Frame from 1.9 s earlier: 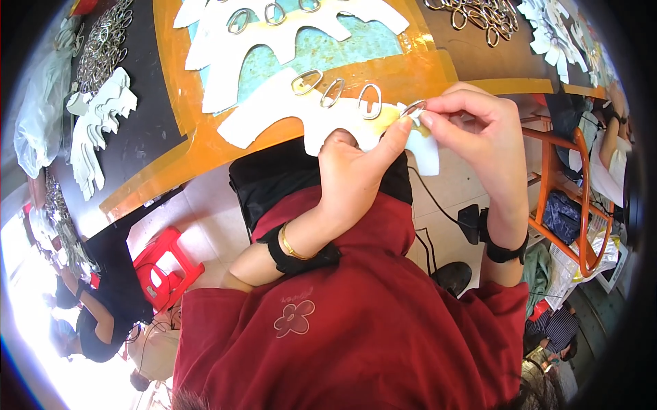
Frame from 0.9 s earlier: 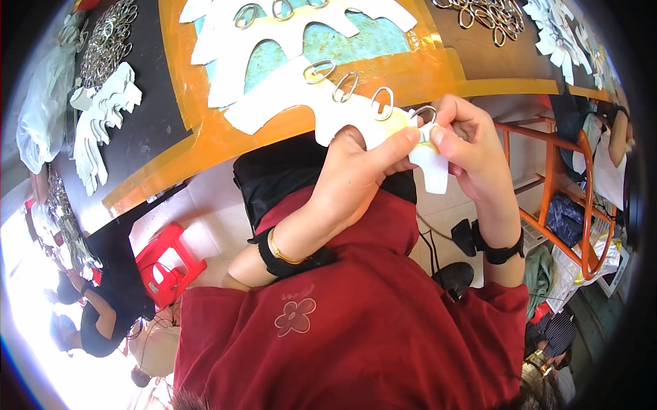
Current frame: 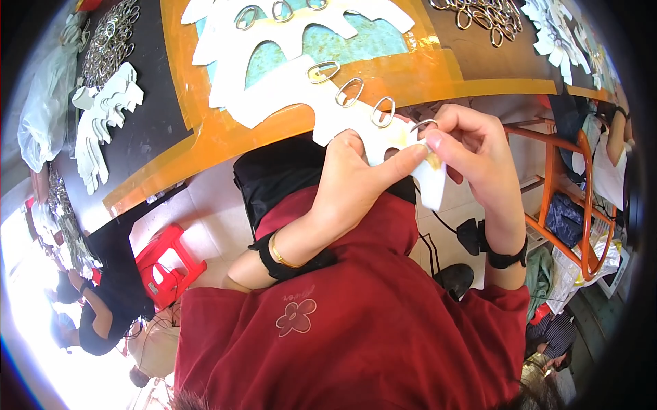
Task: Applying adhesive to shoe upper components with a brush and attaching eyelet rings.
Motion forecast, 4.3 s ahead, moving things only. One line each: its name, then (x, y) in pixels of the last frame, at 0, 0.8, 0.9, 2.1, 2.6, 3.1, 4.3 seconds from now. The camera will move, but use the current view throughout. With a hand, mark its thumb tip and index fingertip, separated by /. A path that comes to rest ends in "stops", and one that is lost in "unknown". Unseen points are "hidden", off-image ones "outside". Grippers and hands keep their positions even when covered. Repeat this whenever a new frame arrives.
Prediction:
white shoe upper piece with metal eyelet rings: (337, 115) (315, 112) (315, 112) (314, 119) (313, 117) (312, 110) (309, 90)
left hand: (417, 151)/(407, 130) (358, 177)/(359, 165) (357, 177)/(359, 166) (367, 193)/(359, 183) (360, 189)/(356, 182) (352, 168)/(346, 165) (358, 159)/(361, 148)
right hand: (427, 135)/(425, 143) (385, 178)/(382, 172) (384, 179)/(381, 173) (382, 172)/(389, 167) (376, 179)/(385, 176) (379, 175)/(388, 172) (378, 167)/(408, 142)

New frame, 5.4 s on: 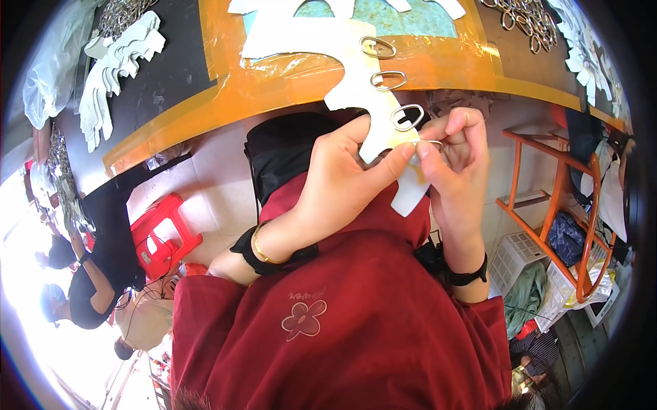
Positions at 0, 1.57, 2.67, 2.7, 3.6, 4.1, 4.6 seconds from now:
white shoe upper piece with metal eyelet rings: (360, 84) (363, 82) (363, 86) (364, 86) (372, 86) (376, 93) (377, 96)
left hand: (407, 148)/(403, 140) (415, 133)/(419, 126) (421, 134)/(416, 126) (421, 134)/(417, 126) (424, 132)/(421, 107) (402, 128)/(403, 117) (408, 131)/(406, 126)
right hand: (419, 147)/(448, 126) (431, 151)/(433, 146) (433, 153)/(426, 140) (437, 149)/(431, 133) (461, 142)/(469, 132) (501, 115)/(452, 97) (490, 119)/(454, 101)

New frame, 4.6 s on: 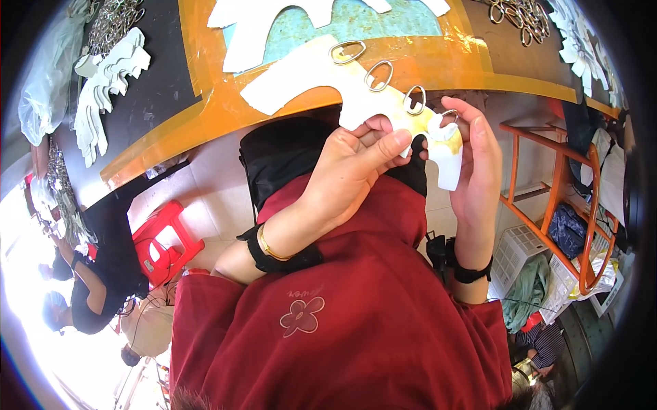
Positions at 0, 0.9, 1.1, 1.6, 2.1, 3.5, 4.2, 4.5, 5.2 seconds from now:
white shoe upper piece with metal eyelet rings: (361, 100) (359, 101) (360, 102) (324, 89) (302, 74) (314, 78) (324, 75) (320, 74) (327, 85)
left hand: (394, 135)/(392, 130) (401, 128)/(406, 110) (401, 128)/(405, 109) (365, 141)/(355, 112) (348, 80)/(335, 35) (352, 68)/(337, 16) (326, 65)/(340, 25) (315, 41)/(326, 22) (339, 71)/(347, 57)
right hand: (479, 118)/(442, 100) (422, 117)/(426, 105) (423, 115)/(430, 111) (379, 64)/(385, 60) (366, 54)/(372, 46) (369, 68)/(366, 52) (389, 90)/(370, 68) (385, 97)/(366, 71) (373, 101)/(361, 72)

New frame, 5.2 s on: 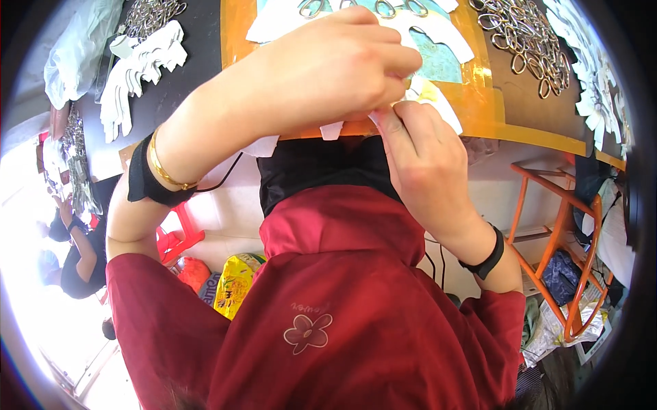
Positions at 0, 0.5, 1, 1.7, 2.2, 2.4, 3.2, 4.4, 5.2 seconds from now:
white shoe upper piece with metal eyelet rings: (351, 115) (345, 113) (346, 100) (345, 100) (344, 102) (345, 101) (346, 103) (344, 102) (341, 103)
left hand: (364, 104)/(373, 93) (327, 108)/(356, 90) (336, 130)/(350, 113) (315, 138)/(365, 107) (330, 154)/(363, 112) (336, 153)/(367, 113) (347, 148)/(358, 113) (348, 147)/(359, 116) (347, 147)/(365, 106)
right hand: (391, 135)/(384, 107) (390, 139)/(384, 106) (392, 143)/(386, 106) (399, 138)/(387, 109) (391, 113)/(396, 106) (404, 101)/(414, 99) (393, 99)/(399, 94) (382, 98)/(397, 96) (385, 98)/(393, 93)

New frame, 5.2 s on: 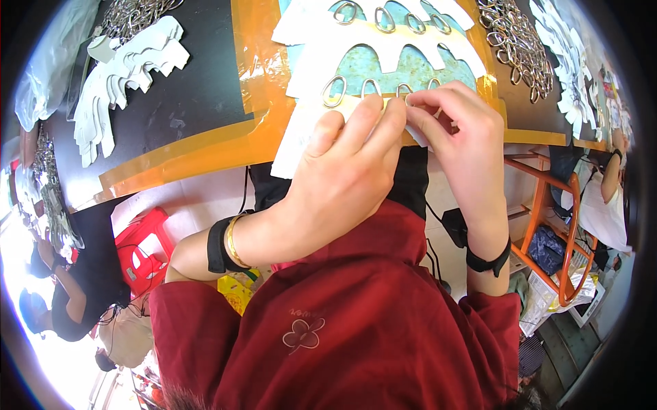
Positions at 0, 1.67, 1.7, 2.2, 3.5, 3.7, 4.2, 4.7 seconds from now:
left hand: (372, 157)/(392, 117) (374, 150)/(396, 115) (374, 150)/(397, 116) (372, 147)/(397, 118) (374, 140)/(393, 123) (375, 138)/(395, 122) (372, 140)/(397, 120) (368, 141)/(396, 122)
right hand: (414, 109)/(420, 105) (415, 110)/(432, 115) (414, 112)/(430, 116) (416, 119)/(424, 107) (413, 110)/(425, 112) (417, 118)/(431, 119) (416, 113)/(425, 106) (415, 108)/(426, 110)

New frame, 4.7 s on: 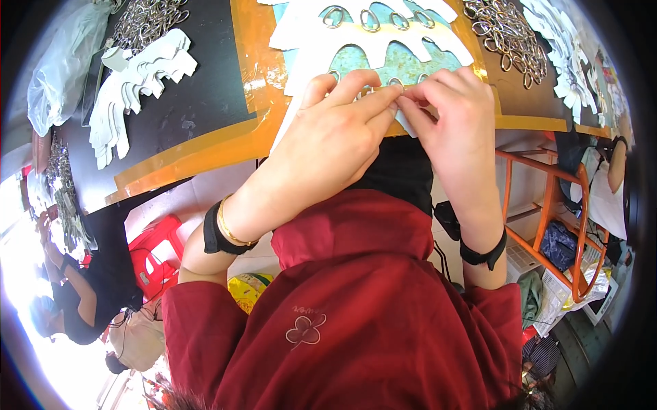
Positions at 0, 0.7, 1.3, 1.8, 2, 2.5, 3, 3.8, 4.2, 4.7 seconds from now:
left hand: (363, 134)/(388, 114) (366, 136)/(393, 109) (367, 134)/(405, 93) (380, 137)/(404, 109) (378, 138)/(401, 110) (377, 138)/(399, 111) (382, 142)/(407, 111) (380, 136)/(406, 108) stops
right hand: (406, 100)/(417, 101) (416, 107)/(426, 109) (413, 108)/(421, 108) (423, 99)/(436, 100) (409, 90)/(426, 90) (413, 99)/(425, 98) (418, 96)/(434, 93) (418, 100)/(421, 97) (416, 92)/(423, 95) (413, 89)/(426, 89)

